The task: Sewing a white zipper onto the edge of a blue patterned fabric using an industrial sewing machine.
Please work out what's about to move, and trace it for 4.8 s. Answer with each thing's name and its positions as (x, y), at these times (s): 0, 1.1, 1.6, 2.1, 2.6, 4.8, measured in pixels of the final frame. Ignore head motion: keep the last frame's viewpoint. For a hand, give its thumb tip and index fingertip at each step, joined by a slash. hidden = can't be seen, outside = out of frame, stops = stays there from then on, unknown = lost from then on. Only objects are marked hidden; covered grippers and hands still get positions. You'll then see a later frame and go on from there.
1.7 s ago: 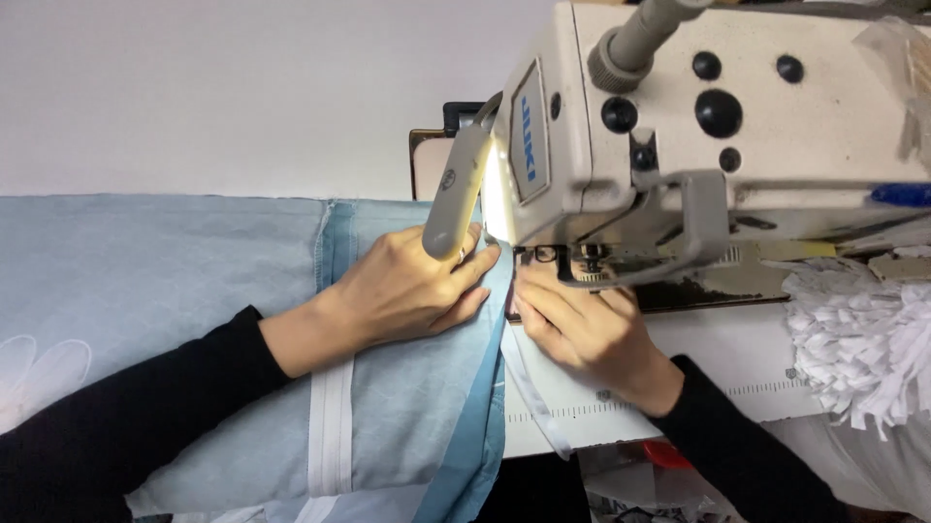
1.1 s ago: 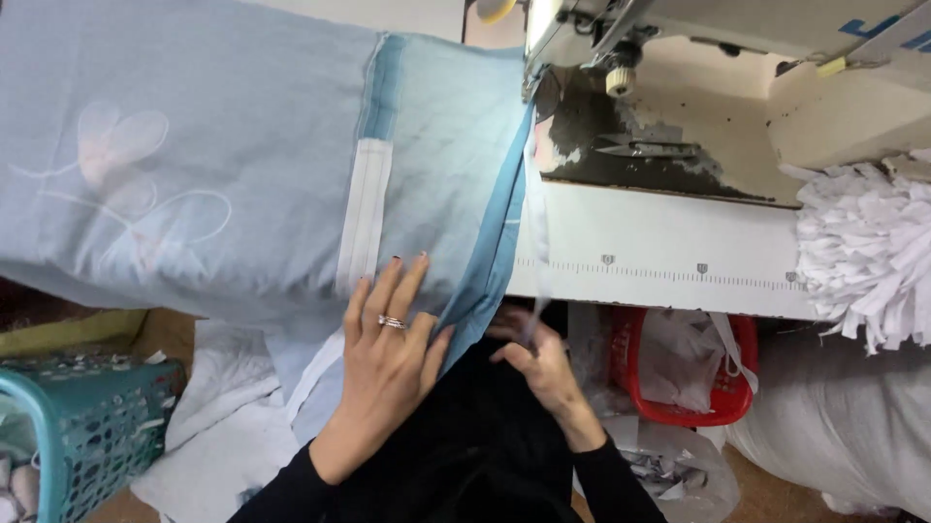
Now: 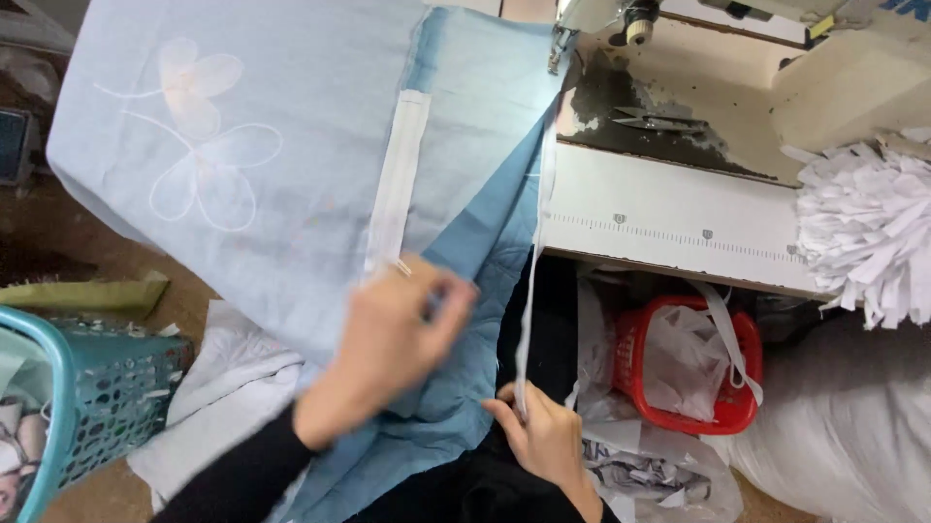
blue patterned fabric cover: (335, 240) (348, 243) (349, 247) (350, 238) (352, 222) (394, 96)
long white zipper tape: (532, 276) (515, 320) (523, 292) (501, 459) (495, 458) hidden
left hand: (454, 284)/(442, 275) (493, 468)/(518, 501) (392, 394)/(368, 395) (466, 404)/(477, 421) (499, 432)/(478, 431) unknown
right hand: (488, 408)/(505, 412) (478, 430)/(484, 431) (494, 420)/(517, 431) (508, 437)/(493, 430) (489, 436)/(494, 437) (560, 177)/(538, 210)

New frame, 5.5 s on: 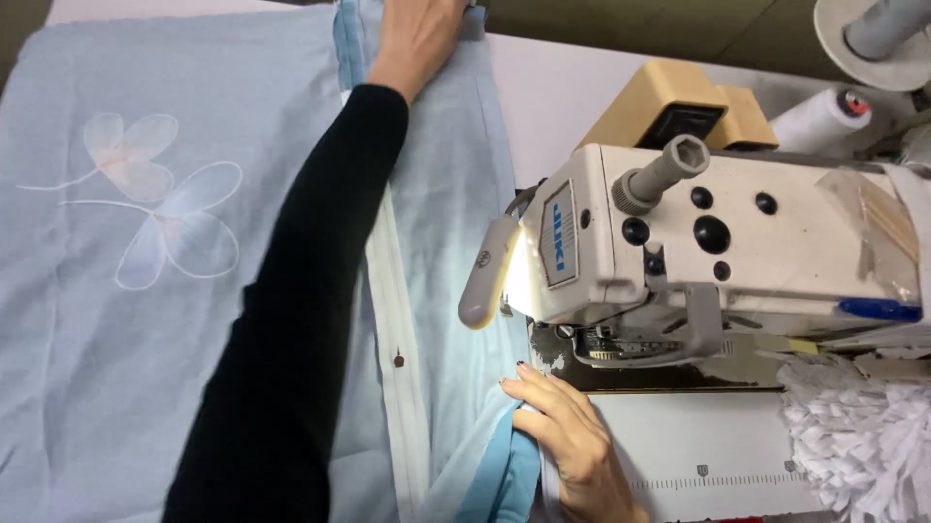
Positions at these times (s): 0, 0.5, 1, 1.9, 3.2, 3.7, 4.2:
blue patterned fabric cover: (218, 334) (225, 381) (240, 363) (251, 493) (272, 522) outside (287, 514)
long white zipper tape: (550, 479) (531, 461) outside outside outside outside outside
right hand: (526, 434)/(511, 422) outside outside outside outside outside outside

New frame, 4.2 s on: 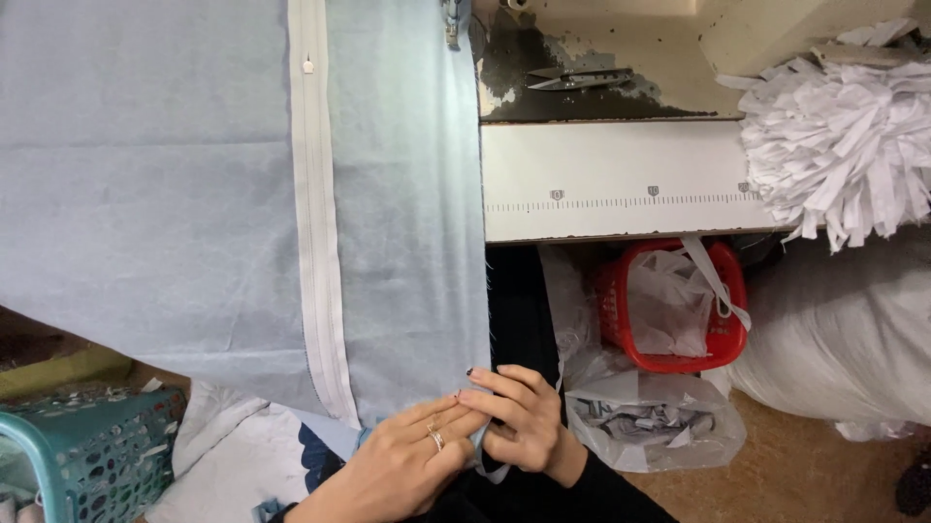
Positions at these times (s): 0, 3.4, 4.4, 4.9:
blue patterned fabric cover: (233, 174) (167, 74) (227, 113) (246, 133)
long white zipper tape: (492, 471) (513, 291) (481, 249) (478, 244)
metal thread snips: (582, 78) (582, 78) (582, 78) (527, 182)
left hand: (470, 460)/(459, 451) (433, 315)/(432, 341) (470, 255)/(485, 274) (471, 257)/(479, 263)
right hand: (481, 414)/(489, 434) (513, 404)/(509, 452) (517, 333)/(513, 304) (530, 177)/(514, 151)

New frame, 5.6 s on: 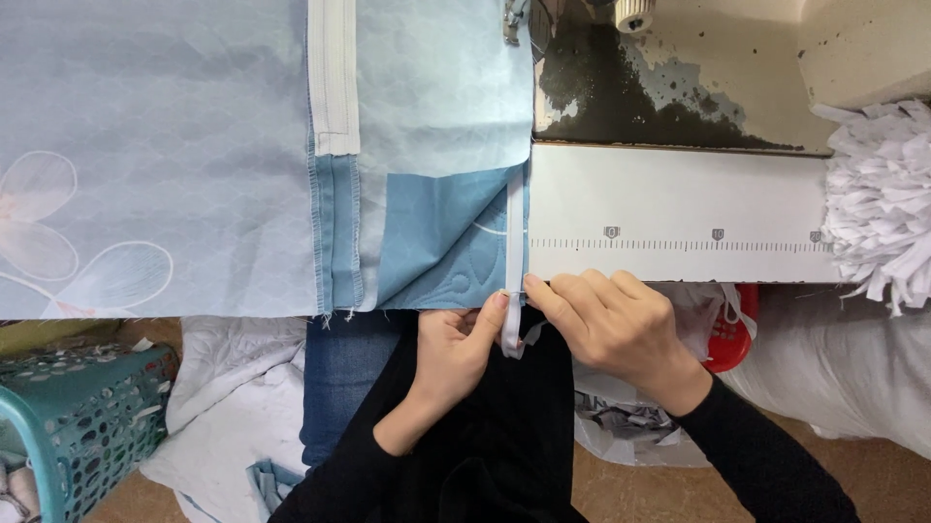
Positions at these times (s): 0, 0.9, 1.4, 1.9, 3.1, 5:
blue patterned fabric cover: (247, 160) (254, 160) (227, 140) (222, 125) (183, 31) outside
long white zipper tape: (514, 276) (511, 272) (515, 245) (513, 323) (510, 319) (566, 132)
metal thread snips: (527, 296) (678, 177) (738, 120) stops
left hand: (506, 289)/(514, 305) (500, 298)/(509, 311) (487, 295)/(455, 274) (502, 294)/(513, 293) outside unknown
right hand: (541, 292)/(529, 276) (613, 247)/(649, 172) (522, 302)/(497, 281) (514, 304)/(511, 317) (510, 303)/(514, 300) (532, 59)/(513, 48)

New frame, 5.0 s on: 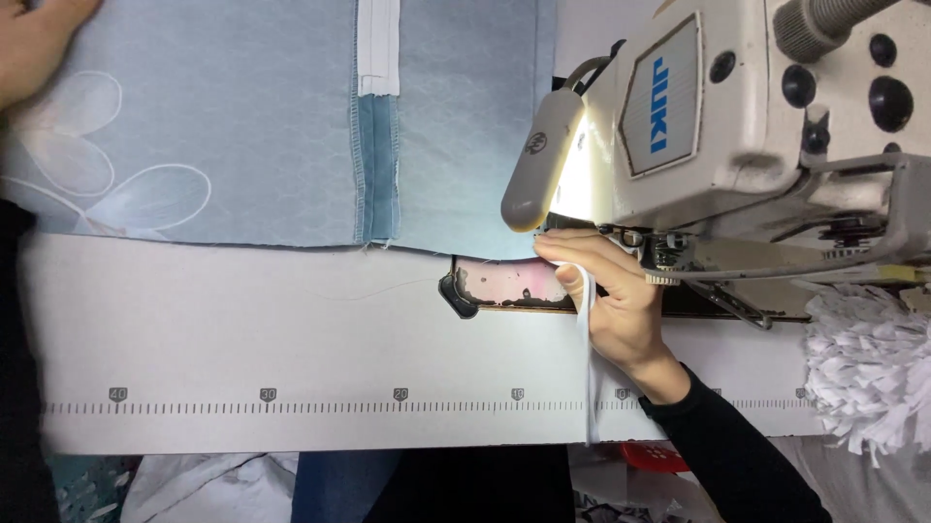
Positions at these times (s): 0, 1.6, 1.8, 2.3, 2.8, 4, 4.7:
blue patterned fabric cover: (276, 123) (197, 154) (98, 320) (235, 341) (264, 322) stops
long white zipper tape: (588, 334) (587, 338) (592, 340) (632, 317) hidden (679, 378) (555, 275)
right hand: (556, 265)/(537, 250) (550, 268)/(552, 243) (557, 265)/(563, 238) (645, 254)/(597, 233) unknown

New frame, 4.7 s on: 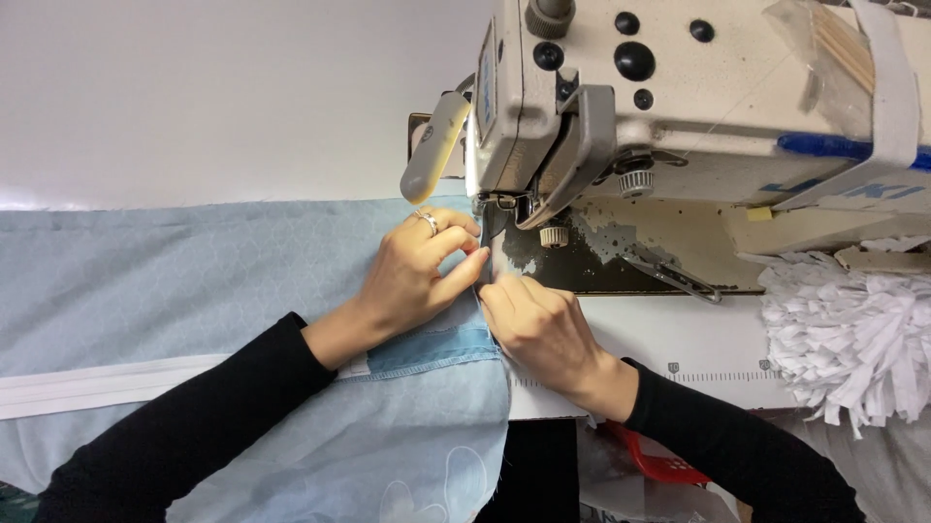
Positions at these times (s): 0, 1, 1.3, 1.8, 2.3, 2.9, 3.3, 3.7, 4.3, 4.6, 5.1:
blue patterned fabric cover: (240, 320) (237, 389) (268, 350) (288, 323) (281, 321) (261, 373) (254, 395) (256, 429) (241, 448) (223, 449) (244, 453)
long white zipper tape: (499, 269) (528, 354) (532, 353) (524, 344) (520, 344) (536, 366) (509, 406) (528, 391) (494, 396) (466, 460) (460, 459)
left hand: (481, 248)/(469, 259) (467, 263)/(477, 248) (444, 260)/(472, 233) (446, 255)/(475, 228) (449, 246)/(473, 225) (81, 307)/outside (180, 380)/(146, 365) outside (97, 376)/(67, 345) outside/(470, 520) outside
right hand: (489, 292)/(498, 313) (498, 247)/(482, 230) (501, 254)/(481, 234) (494, 250)/(494, 240) (490, 240)/(507, 242) (547, 449)/(545, 395) (465, 503)/(457, 493) (466, 488)/(467, 462) outside outside outside

